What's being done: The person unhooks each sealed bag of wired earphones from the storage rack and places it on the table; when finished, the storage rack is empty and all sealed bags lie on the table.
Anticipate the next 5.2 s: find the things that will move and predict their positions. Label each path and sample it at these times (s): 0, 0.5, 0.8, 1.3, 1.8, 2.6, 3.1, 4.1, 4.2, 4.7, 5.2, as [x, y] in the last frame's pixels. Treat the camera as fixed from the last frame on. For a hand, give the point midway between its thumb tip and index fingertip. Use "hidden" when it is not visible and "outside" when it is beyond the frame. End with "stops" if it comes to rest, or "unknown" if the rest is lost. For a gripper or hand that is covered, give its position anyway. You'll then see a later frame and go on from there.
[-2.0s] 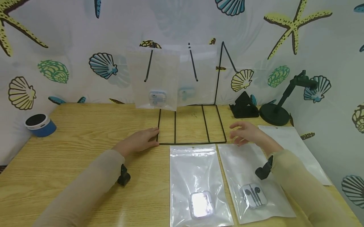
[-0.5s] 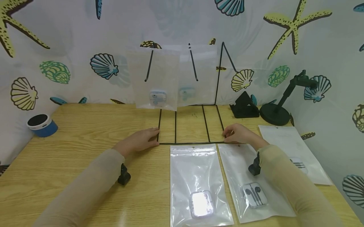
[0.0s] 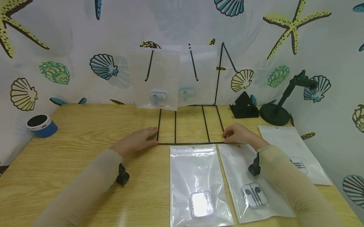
clear bag of light blue earphones: [155, 80] [155, 80] [155, 80] [155, 80] [155, 79] [154, 82] [153, 85] [150, 101] [150, 103] [148, 109] [147, 117]
left hand: [152, 132] [145, 123] [129, 102] [124, 85] [127, 86] [134, 89] [132, 92] [129, 105] [129, 106] [127, 113] [124, 119]

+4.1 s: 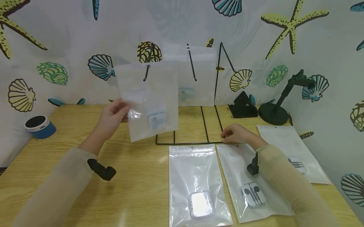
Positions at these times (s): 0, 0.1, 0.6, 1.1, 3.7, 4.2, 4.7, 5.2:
clear bag of light blue earphones: [149, 102] [148, 103] [147, 110] [145, 118] [133, 184] [135, 187] stops
left hand: [128, 105] [127, 106] [125, 113] [122, 120] [110, 168] [110, 175] [104, 166] [123, 140]

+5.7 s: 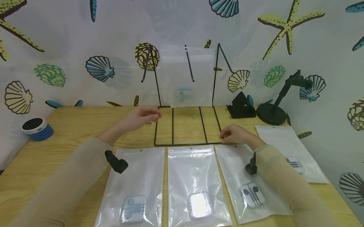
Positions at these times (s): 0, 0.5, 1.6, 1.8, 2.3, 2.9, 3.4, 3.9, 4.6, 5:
white bag of teal earphones: [187, 78] [187, 78] [188, 78] [190, 81] [192, 83] [192, 86] [192, 94] [192, 102] [194, 112] [194, 118]
left hand: [153, 115] [155, 87] [165, 89] [164, 89] [166, 92] [164, 93] [163, 98] [162, 103] [162, 113] [161, 116]

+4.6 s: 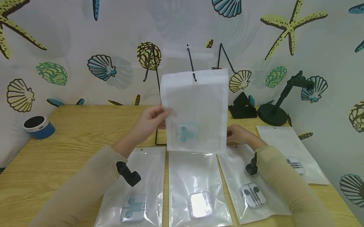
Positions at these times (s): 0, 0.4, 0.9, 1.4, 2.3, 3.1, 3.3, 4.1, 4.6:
white bag of teal earphones: [195, 112] [196, 117] [193, 122] [181, 132] [128, 108] [128, 119] [130, 121] [133, 124] [142, 123]
left hand: [163, 112] [163, 115] [160, 120] [148, 125] [103, 110] [105, 114] [106, 116] [114, 118] [123, 108]

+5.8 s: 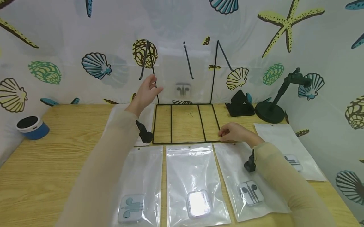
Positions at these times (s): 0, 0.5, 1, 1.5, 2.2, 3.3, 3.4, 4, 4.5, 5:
clear bag of black earphones: [184, 74] [184, 74] [182, 73] [182, 76] [183, 80] [185, 93] [185, 93] [187, 101] [188, 107] [189, 113]
left hand: [152, 84] [155, 79] [156, 81] [157, 83] [159, 86] [159, 99] [158, 100] [158, 108] [158, 114] [158, 116]

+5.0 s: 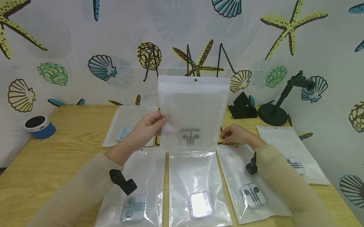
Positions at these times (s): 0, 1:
clear bag of black earphones: [192, 114] [170, 123]
left hand: [162, 117] [142, 128]

